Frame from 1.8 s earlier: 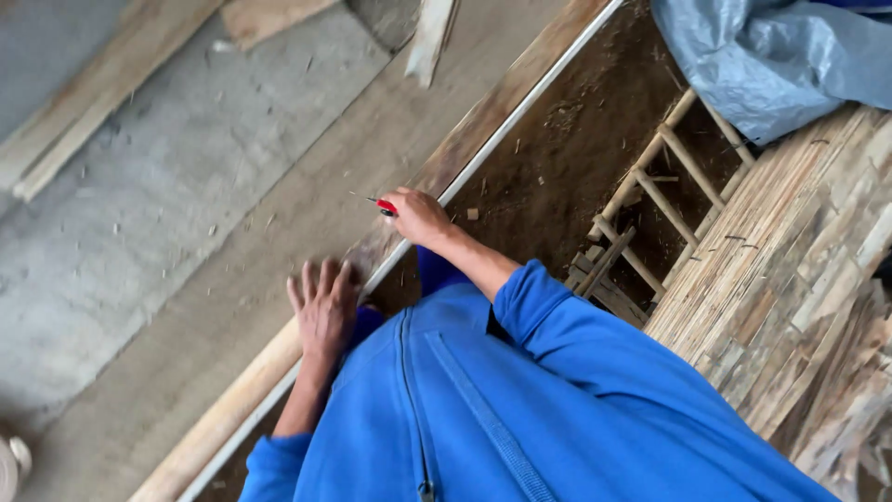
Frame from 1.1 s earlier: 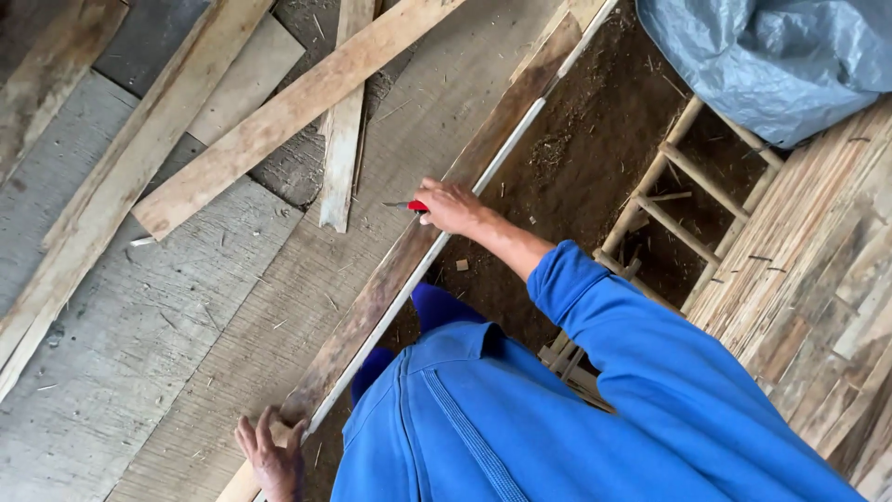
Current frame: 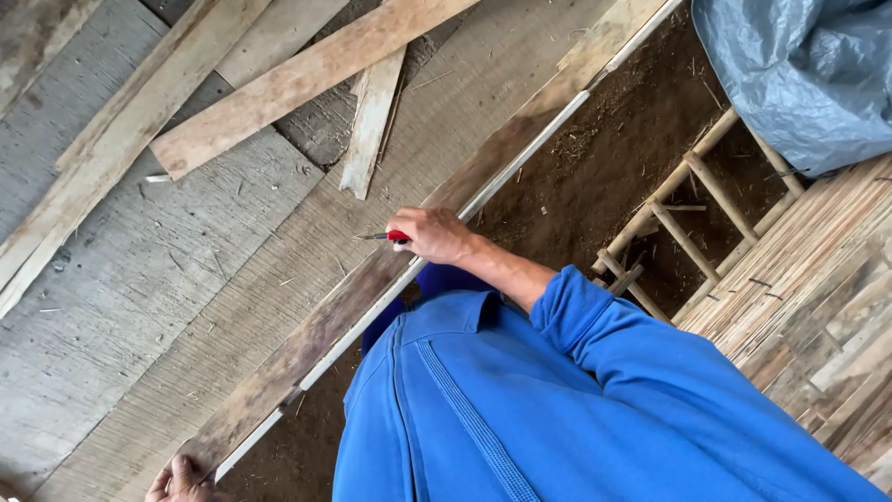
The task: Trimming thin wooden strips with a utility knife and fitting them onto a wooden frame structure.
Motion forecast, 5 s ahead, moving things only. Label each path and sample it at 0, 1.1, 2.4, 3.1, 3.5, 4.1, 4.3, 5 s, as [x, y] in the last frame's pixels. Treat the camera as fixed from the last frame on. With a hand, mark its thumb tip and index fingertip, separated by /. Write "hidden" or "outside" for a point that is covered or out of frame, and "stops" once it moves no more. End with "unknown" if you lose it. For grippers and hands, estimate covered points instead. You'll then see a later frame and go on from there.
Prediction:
red utility knife: [397, 236] [566, 64] [592, 62] [590, 64] [588, 68] stops
dark-stained brown wooden strip: [390, 261] [397, 252] [410, 245] [406, 250] [403, 253] [393, 261] [383, 260] [269, 231]
left hand: [177, 455]/[170, 464] [211, 435]/[195, 444] [236, 421]/[220, 426] [230, 429]/[210, 433] [240, 423]/[213, 428] [216, 438]/[193, 451] [188, 432]/[187, 435] [117, 457]/[124, 433]
right hand: [391, 251]/[398, 236] [557, 77]/[556, 58] [573, 83]/[581, 48] [570, 82]/[582, 39] [574, 80]/[576, 43] [571, 82]/[573, 47] [566, 84]/[568, 52] [570, 78]/[577, 49]

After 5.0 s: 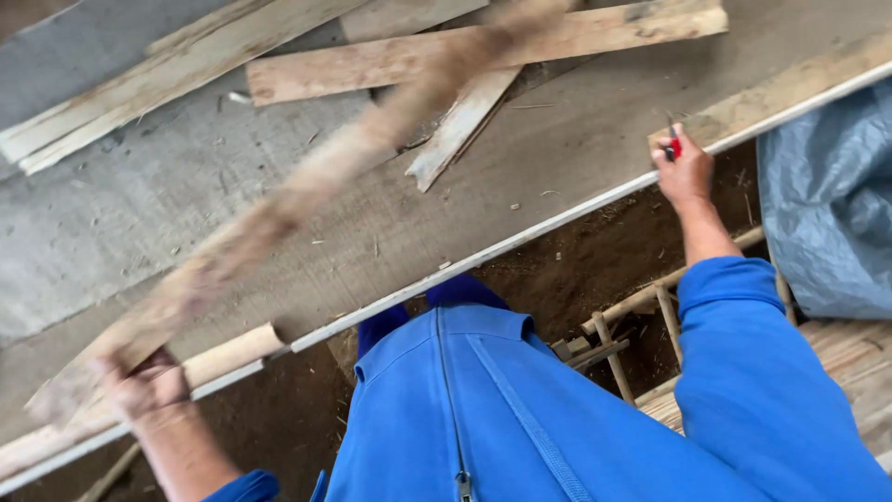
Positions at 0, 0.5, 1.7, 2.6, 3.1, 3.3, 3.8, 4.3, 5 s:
red utility knife: [675, 146] [615, 86] [590, 109] [576, 156] [563, 207] [546, 226] [528, 249] [520, 241] [515, 209]
dark-stained brown wooden strip: [318, 181] [135, 115] stops
pinkish-tan wooden strip with a dark knot: [495, 47] [495, 47] [503, 127] [475, 215] [465, 216] [452, 240] [402, 287] [436, 270] [446, 256]
left hand: [98, 350]/[113, 328] [247, 210]/[232, 200] [388, 210]/[376, 218] [368, 302]/[392, 290] [233, 310]/[236, 293] [253, 344]/[241, 318] [271, 342]/[259, 328] [271, 347]/[277, 331] [273, 340]/[281, 330]
right hand: [658, 149]/[674, 125] [596, 68]/[608, 72] [572, 89]/[579, 82] [557, 137]/[572, 117] [557, 178]/[567, 186] [538, 203]/[546, 208] [513, 226]/[526, 232] [504, 234]/[504, 243] [502, 223]/[508, 188]

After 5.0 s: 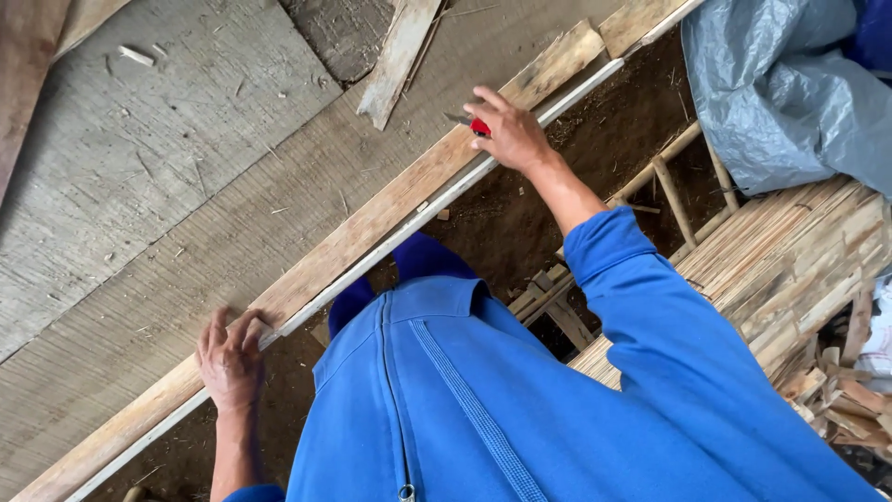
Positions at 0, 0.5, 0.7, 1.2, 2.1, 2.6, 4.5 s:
red utility knife: [479, 127] [490, 127] [495, 126] [487, 111] [489, 116] [526, 81] [598, 60]
left hand: [256, 326]/[261, 313] [256, 332]/[244, 310] [260, 329]/[246, 310] [255, 337]/[238, 308] [264, 339]/[243, 301] [262, 323]/[243, 304] [263, 317]/[254, 300]
right hand: [469, 146]/[467, 105] [481, 146]/[479, 113] [486, 145]/[476, 115] [474, 128]/[485, 117] [479, 130]/[483, 120] [516, 93]/[520, 78] [573, 84]/[592, 67]

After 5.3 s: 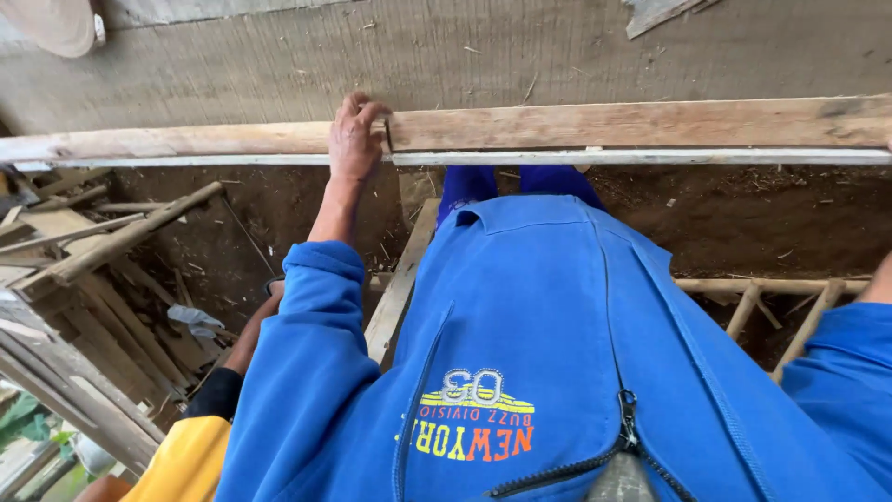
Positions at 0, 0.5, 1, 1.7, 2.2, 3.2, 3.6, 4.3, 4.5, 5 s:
red utility knife: hidden hidden [702, 121] [551, 121] [548, 126] [829, 130] [828, 131] [868, 130] outside outside
pinkish-tan wooden strip with a dark knot: [655, 124] [658, 122] [633, 127] [605, 138] [607, 134] [654, 129] [655, 137] [646, 138] [634, 135] [627, 138]
left hand: [378, 135]/[386, 114] [381, 139]/[393, 108] [377, 143]/[327, 98] [380, 139]/[318, 102] [371, 143]/[344, 100] [431, 140]/[393, 84] [423, 143]/[391, 87] [421, 145]/[363, 99] [420, 142]/[343, 122] [415, 144]/[338, 125]

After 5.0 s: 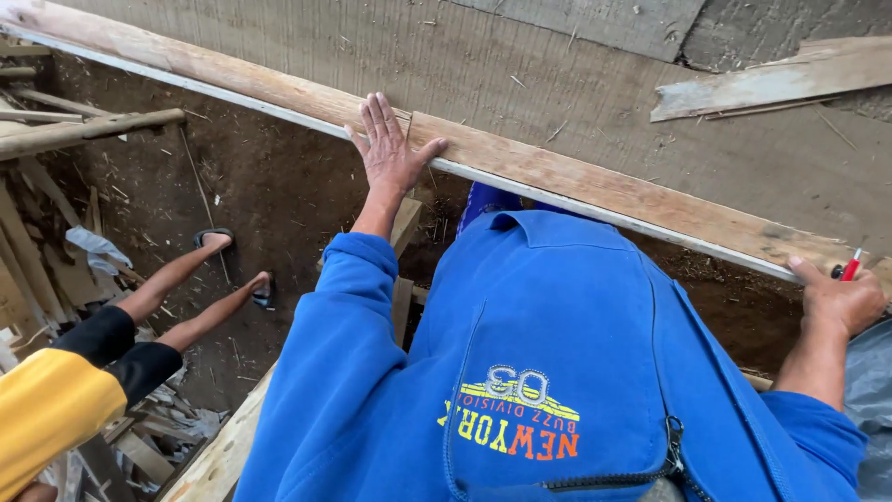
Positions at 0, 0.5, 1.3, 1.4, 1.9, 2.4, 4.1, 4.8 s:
red utility knife: [850, 271] [854, 268] [862, 274] [857, 271] [846, 260] [834, 252] [852, 253] [860, 252]
pinkish-tan wooden strip with a dark knot: [627, 195] [627, 195] [636, 198] [635, 197] [612, 188] [598, 182] [642, 194] [634, 176]
left hand: [447, 141]/[378, 98] [425, 136]/[380, 99] [405, 140]/[374, 86] [407, 139]/[377, 85] [399, 137]/[367, 75] [408, 132]/[388, 83] [511, 146]/[479, 97] [391, 101]/[343, 84]
right hand: [789, 251]/[837, 282] [800, 255]/[849, 277] [800, 259]/[842, 279] [801, 257]/[839, 284] [798, 260]/[831, 265] [799, 256]/[823, 262] [803, 251]/[830, 272] [831, 265]/[828, 282]

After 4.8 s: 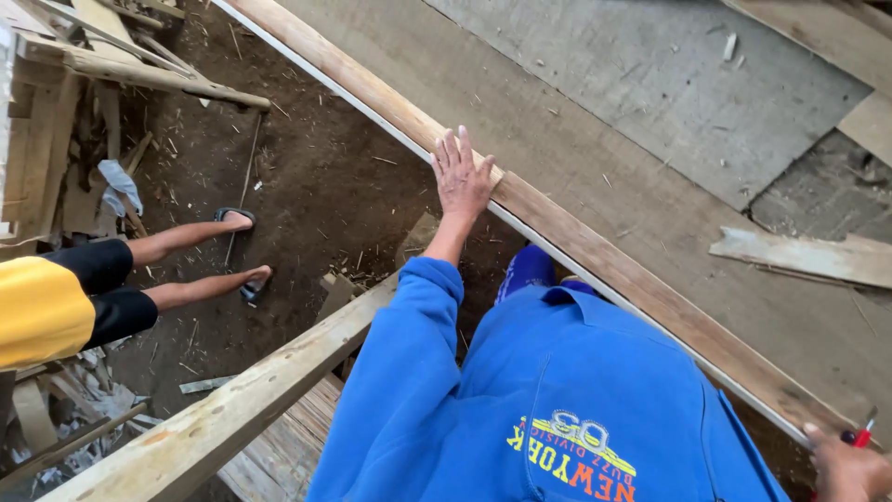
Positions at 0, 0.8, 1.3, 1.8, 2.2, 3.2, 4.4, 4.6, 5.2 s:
red utility knife: [860, 439] [867, 444] [871, 447] [868, 449] [867, 445] [858, 455] [836, 451] [831, 448] [849, 458]
pinkish-tan wooden strip with a dark knot: [662, 300] [663, 308] [664, 312] [666, 308] [663, 308] [633, 308] [684, 317] [677, 313] [659, 310]
left hand: [494, 157]/[461, 129] [455, 125]/[419, 110] [467, 147]/[431, 121] [494, 168]/[463, 129] [496, 170]/[469, 133] [509, 185]/[468, 134] [637, 296]/[677, 289] [645, 303]/[689, 296] [745, 271]/[773, 237]

